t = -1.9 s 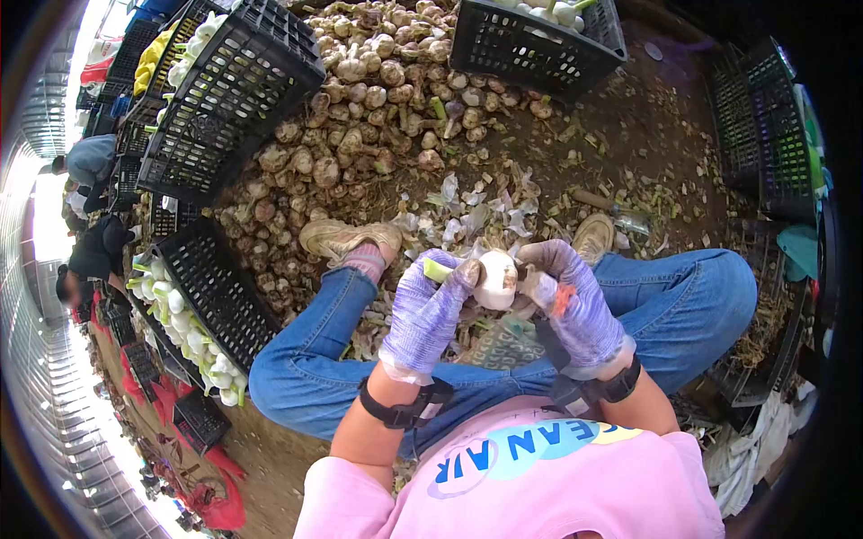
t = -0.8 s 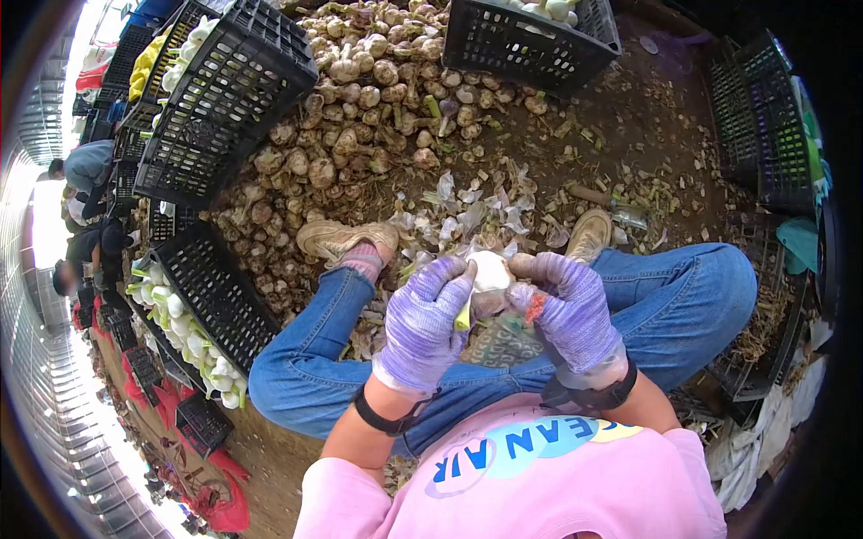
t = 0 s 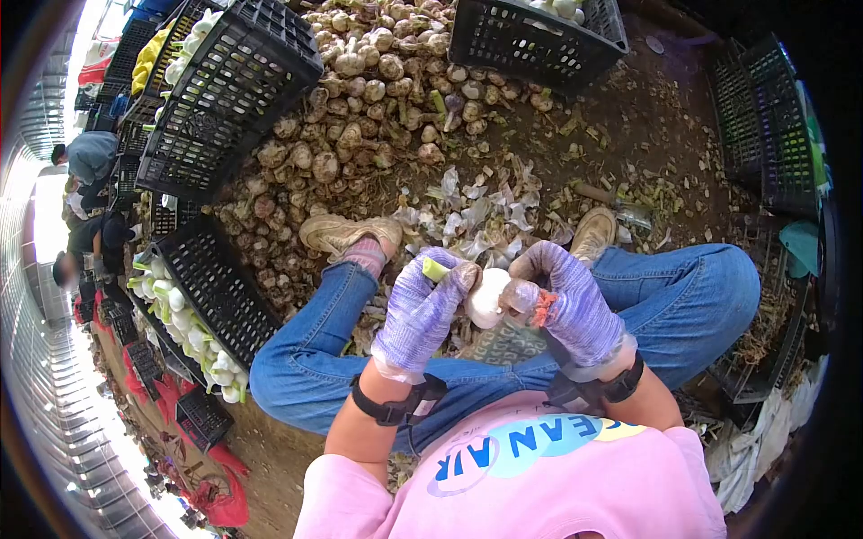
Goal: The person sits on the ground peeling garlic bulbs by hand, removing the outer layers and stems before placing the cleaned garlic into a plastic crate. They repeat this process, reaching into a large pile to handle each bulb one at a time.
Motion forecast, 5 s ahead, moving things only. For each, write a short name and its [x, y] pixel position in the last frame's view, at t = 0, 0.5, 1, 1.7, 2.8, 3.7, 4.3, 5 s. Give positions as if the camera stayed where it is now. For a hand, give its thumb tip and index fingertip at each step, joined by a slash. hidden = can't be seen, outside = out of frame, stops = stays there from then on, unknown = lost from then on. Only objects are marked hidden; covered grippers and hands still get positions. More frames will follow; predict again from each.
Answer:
large white garlic bulb with green stem: [487, 296] [482, 295] [470, 291] [468, 281] [463, 225] hidden hidden hidden
pinkish garlic bulb with green stem: [430, 152] [430, 152] [430, 152] [430, 152] [430, 152] [440, 154] [493, 272] [485, 298]
left hand: [471, 271]/[471, 272] [461, 267]/[462, 272] [458, 278]/[462, 258] [448, 250]/[460, 253] [443, 195]/[449, 201] [445, 152]/[437, 142] [502, 309]/[486, 237] [494, 333]/[488, 266]
right hand: [507, 293]/[512, 278] [506, 306]/[508, 289] [508, 334]/[501, 318] [507, 316]/[503, 279] [503, 285]/[500, 274] [515, 225]/[513, 209] [514, 269]/[505, 245] [513, 289]/[503, 277]

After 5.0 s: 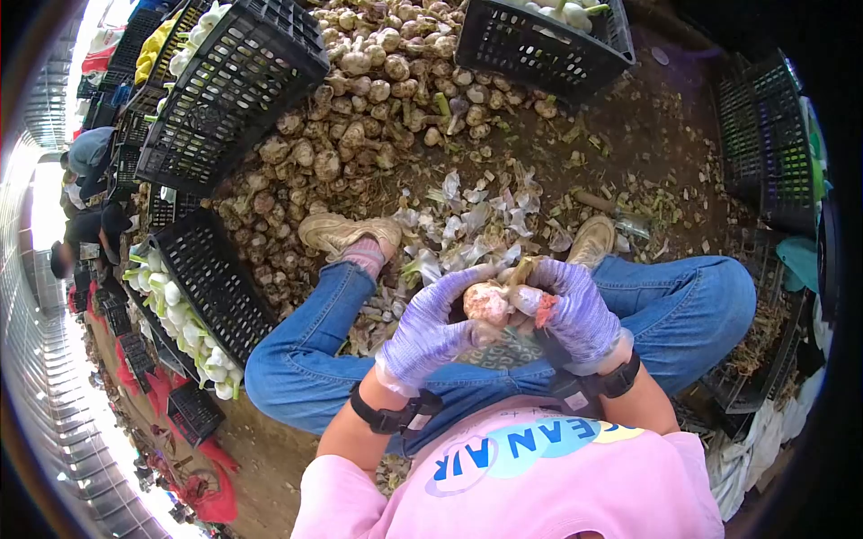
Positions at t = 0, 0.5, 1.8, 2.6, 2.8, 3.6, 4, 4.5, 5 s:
pinkish garlic bulb with green stem: [488, 303] [483, 294] [484, 278] [483, 276] [464, 284] hidden hidden hidden hidden
left hand: [496, 338]/[491, 271] [464, 290]/[482, 267] [473, 300]/[483, 242] [465, 279]/[462, 243] [436, 286]/[454, 246] [151, 193]/[157, 166] [282, 497]/[290, 463] [71, 284]/[75, 258] [180, 101]/[190, 102]
right hand: [515, 296]/[505, 283] [507, 297]/[501, 276] [584, 229]/[568, 203] [531, 274]/[525, 258] [580, 225]/[571, 219] [488, 316]/[482, 298] [412, 390]/[398, 367] outside/[250, 496] [319, 312]/[325, 336]

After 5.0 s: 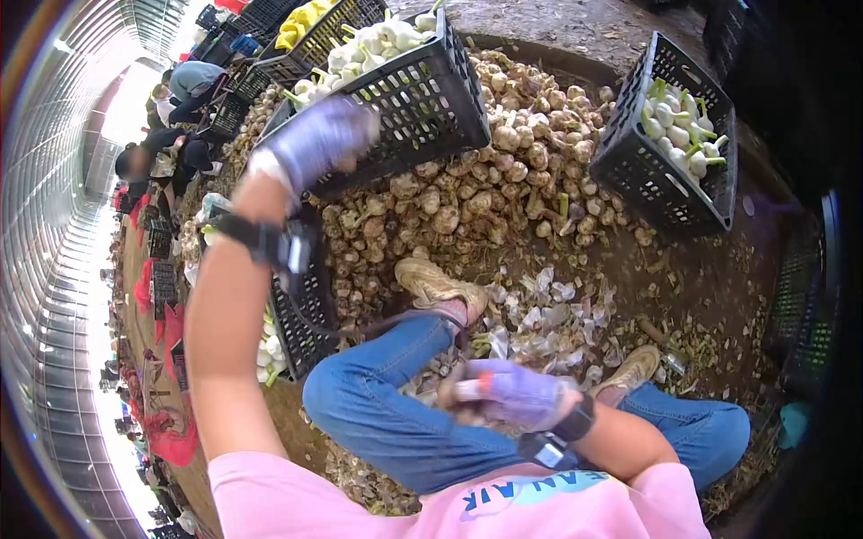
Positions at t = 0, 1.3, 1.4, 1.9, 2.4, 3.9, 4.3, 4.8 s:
tan garlic bulb with thin stem: hidden [556, 377] [553, 382] [546, 378] [550, 377] [527, 346] [550, 356] [634, 222]
left hand: [377, 128]/[376, 127] [572, 448]/[564, 372] [568, 451]/[563, 374] [546, 423]/[552, 368] [550, 413]/[553, 366] [520, 379]/[532, 339] [532, 355]/[552, 351] [622, 269]/[627, 249]
right hand: [463, 386]/[447, 399] [596, 406]/[594, 382] [595, 411]/[595, 390] [583, 406]/[580, 387] [569, 406]/[570, 379] [670, 384]/[674, 346] [576, 398]/[588, 382] [600, 370]/[604, 360]

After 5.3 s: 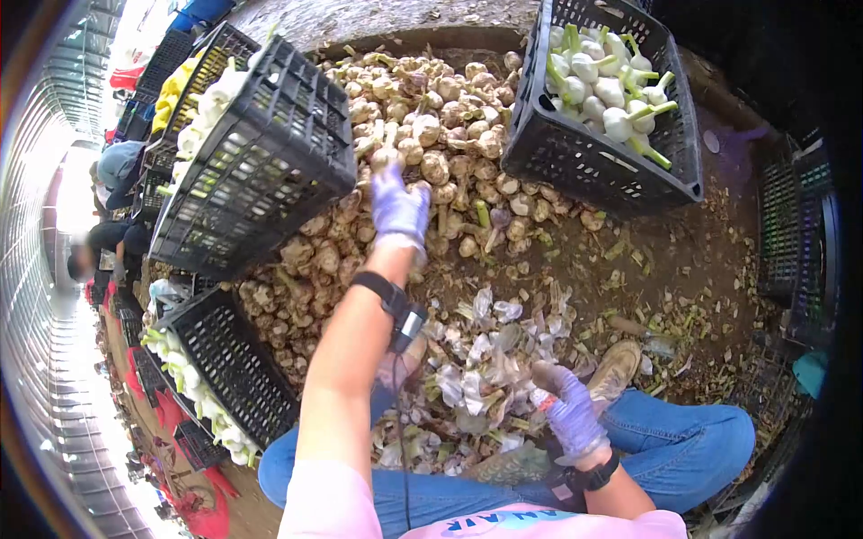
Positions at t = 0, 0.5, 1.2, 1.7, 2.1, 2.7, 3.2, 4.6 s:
large garlic bulb with thick green stem: [387, 160] [465, 236] [505, 470] [493, 483] [502, 465] [515, 429] [620, 255] hidden
left hand: [429, 187]/[401, 166] [477, 255]/[449, 214] [514, 485]/[504, 433] [494, 482]/[505, 434] [473, 473]/[467, 470] [476, 428]/[490, 394] [495, 332]/[510, 266] [507, 495]/[488, 486]
right hand: [533, 395]/[538, 369] [550, 386]/[551, 359] [540, 463]/[534, 442] [567, 459]/[531, 441] [612, 422]/[598, 399] [539, 450]/[558, 427] [567, 393]/[572, 387] [524, 490]/[523, 466]

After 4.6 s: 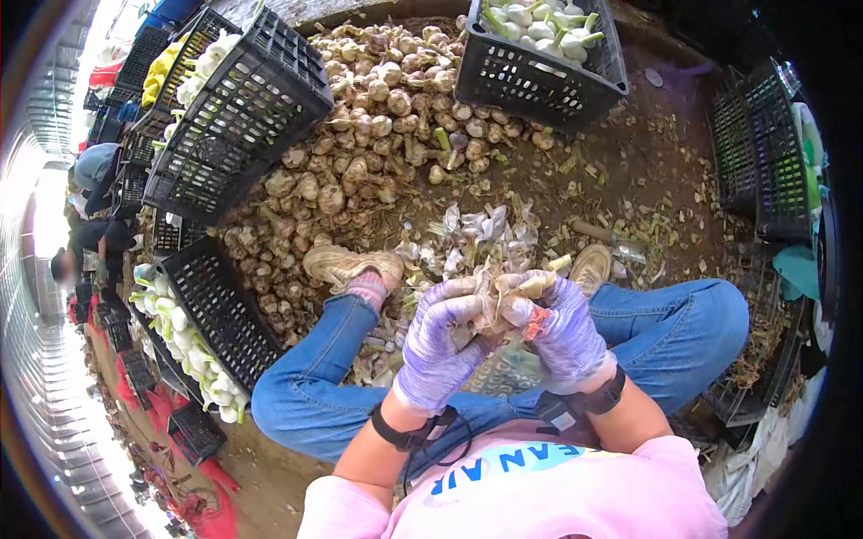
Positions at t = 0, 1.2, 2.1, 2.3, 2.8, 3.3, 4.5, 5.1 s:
small garlic bulb with thin green stem: [488, 305] [459, 308] [447, 300] [471, 305] [479, 310] [474, 302] [444, 277] [486, 260]
left hand: [498, 339]/[473, 305] [467, 322]/[449, 286] [448, 328]/[436, 273] [482, 335]/[450, 287] [491, 344]/[463, 294] [467, 301]/[460, 272] [433, 293]/[436, 267] [469, 259]/[478, 253]
right hand: [511, 303]/[504, 285] [514, 314]/[510, 288] [549, 264]/[540, 241] [508, 312]/[502, 277] [503, 313]/[494, 286] [500, 313]/[507, 290] [589, 250]/[583, 231] [541, 238]/[542, 221]

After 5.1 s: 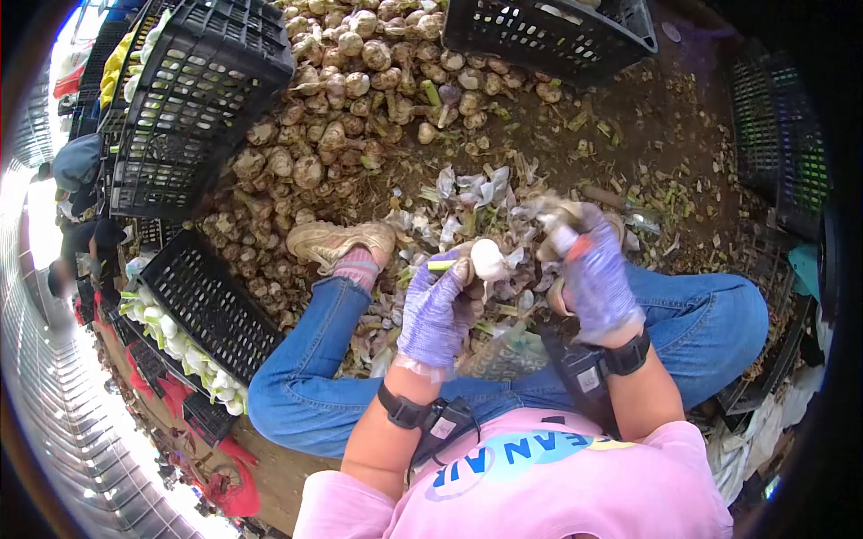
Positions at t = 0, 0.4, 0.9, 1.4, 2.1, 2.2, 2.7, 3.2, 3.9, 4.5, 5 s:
small garlic bulb with thin green stem: [487, 260] [454, 193] [428, 152] [468, 321] [450, 373] [457, 390] [434, 353] [434, 341] [443, 275] [485, 151] [93, 72]
small round garlic bulb with green stem: [426, 132] [426, 132] [439, 141] [494, 292] [481, 339] [477, 345] [487, 348] [492, 295] [505, 183] [274, 74] [81, 50]
heap of papery garlic skins: [475, 218] [475, 218] [475, 218] [475, 218] [475, 218] [475, 218] [475, 218] [475, 218] [475, 218] [475, 218] [433, 280]
left hand: [466, 263]/[477, 248] [444, 170]/[452, 173] [449, 148]/[432, 131] [517, 334]/[478, 263] [466, 384]/[473, 315] [444, 354]/[480, 320] [474, 368]/[478, 316] [473, 340]/[467, 291] [452, 248]/[450, 227] [490, 156]/[495, 139] [97, 47]/[90, 52]
right hand: [555, 236]/[557, 212] [539, 212]/[535, 208] [527, 227]/[522, 203] [521, 289]/[513, 265] [514, 354]/[503, 328] [515, 359]/[506, 334] [538, 338]/[511, 327] [570, 312]/[521, 296] [688, 258]/[665, 215] [534, 192]/[548, 163] [454, 293]/[459, 269]

